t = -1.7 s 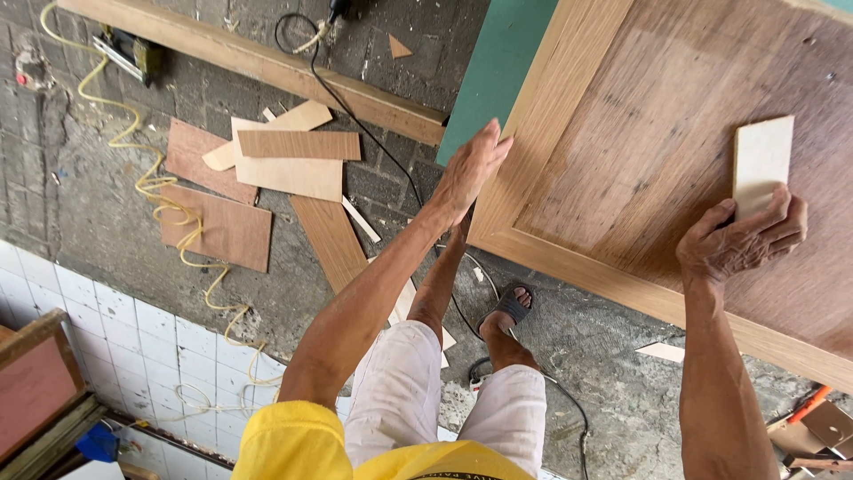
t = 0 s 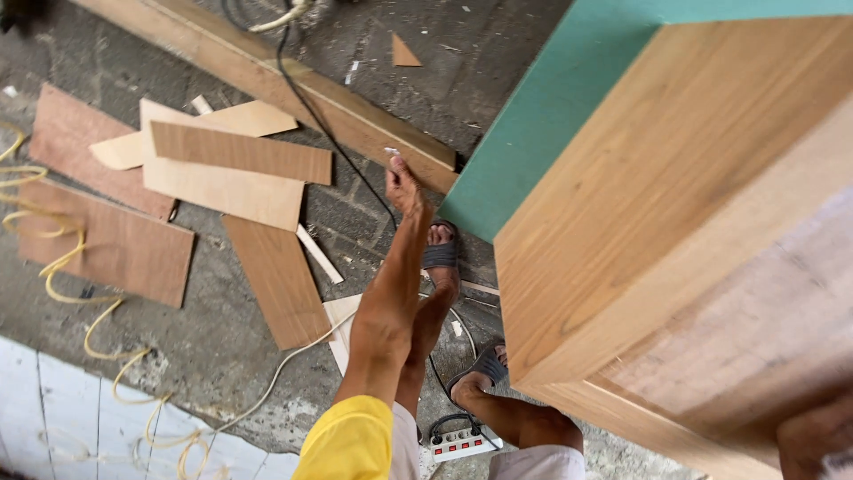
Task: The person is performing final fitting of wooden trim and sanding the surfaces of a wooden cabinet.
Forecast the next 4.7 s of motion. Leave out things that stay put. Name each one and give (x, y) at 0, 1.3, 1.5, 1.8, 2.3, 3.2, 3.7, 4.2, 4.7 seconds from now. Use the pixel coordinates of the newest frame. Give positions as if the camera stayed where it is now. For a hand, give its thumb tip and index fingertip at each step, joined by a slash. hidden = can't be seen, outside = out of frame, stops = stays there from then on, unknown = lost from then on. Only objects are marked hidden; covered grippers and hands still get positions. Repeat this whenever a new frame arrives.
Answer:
pale rectangular wooden block: hidden outside (610, 442) (632, 385) (852, 188) (555, 429) (578, 467) (547, 452) outside
left hand: (395, 158)/(406, 163) outside (538, 441)/(647, 448) (565, 383)/(680, 340) (716, 213)/outside (513, 452)/(590, 392) outside/(544, 456) (556, 416)/(554, 409) (546, 461)/(550, 469)
right hand: (834, 378)/(827, 377) outside/(645, 447) (583, 418)/(655, 382) (608, 388)/(692, 331) (803, 185)/outside (521, 415)/(587, 360) (567, 440)/(616, 416) (531, 445)/(576, 407) (532, 469)/(565, 413)

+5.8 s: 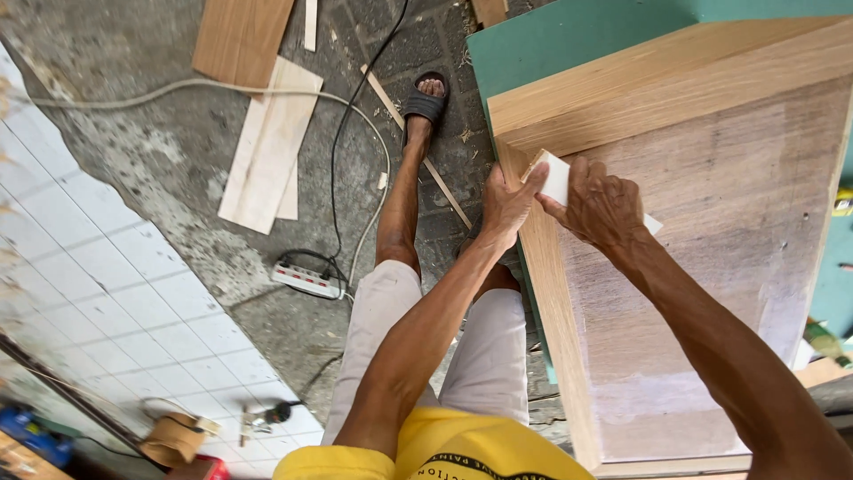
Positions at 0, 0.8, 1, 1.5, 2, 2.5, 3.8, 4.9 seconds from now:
pale rectangular wooden block: (593, 196) (601, 186) (589, 161) (590, 152) (580, 145) (578, 146) (570, 144) (588, 136)
left hand: (546, 167)/(525, 166) (535, 166)/(522, 166) (528, 148)/(523, 146) (525, 147)/(526, 149) (515, 136)/(522, 133) (515, 132)/(525, 135) (511, 130)/(523, 137) (521, 128)/(518, 137)
right hand: (540, 201)/(582, 184) (542, 200)/(583, 174) (531, 184)/(568, 149) (530, 182)/(565, 145) (527, 178)/(554, 133) (523, 177)/(556, 139) (514, 173)/(551, 135) (534, 167)/(564, 129)

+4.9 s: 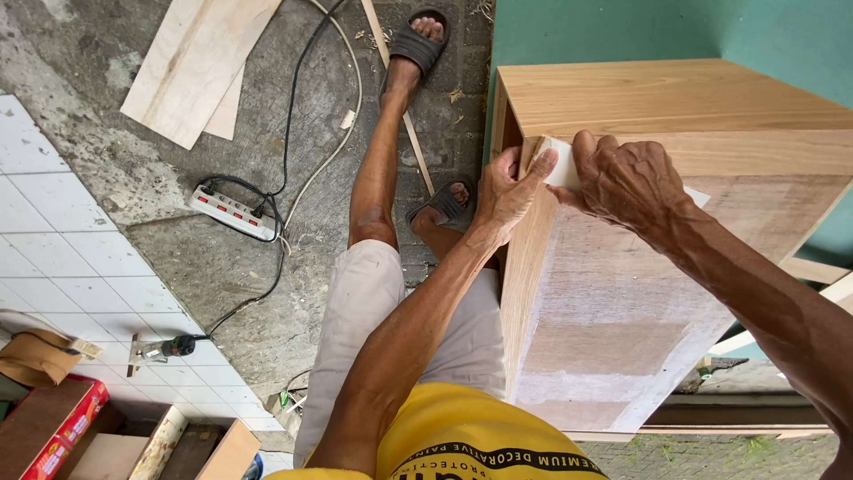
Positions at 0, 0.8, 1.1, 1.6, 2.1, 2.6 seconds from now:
pale rectangular wooden block: (617, 180) (662, 180) (712, 215) (538, 187) (719, 156) (765, 159)
left hand: (555, 151)/(538, 150) (611, 150)/(537, 64) (639, 168)/(615, 72) (532, 120)/(537, 83) outside outside
right hand: (551, 192)/(595, 163) (589, 182)/(640, 157) (656, 199)/(717, 194) (555, 151)/(602, 159) (763, 124)/(777, 141) (804, 127)/(803, 137)

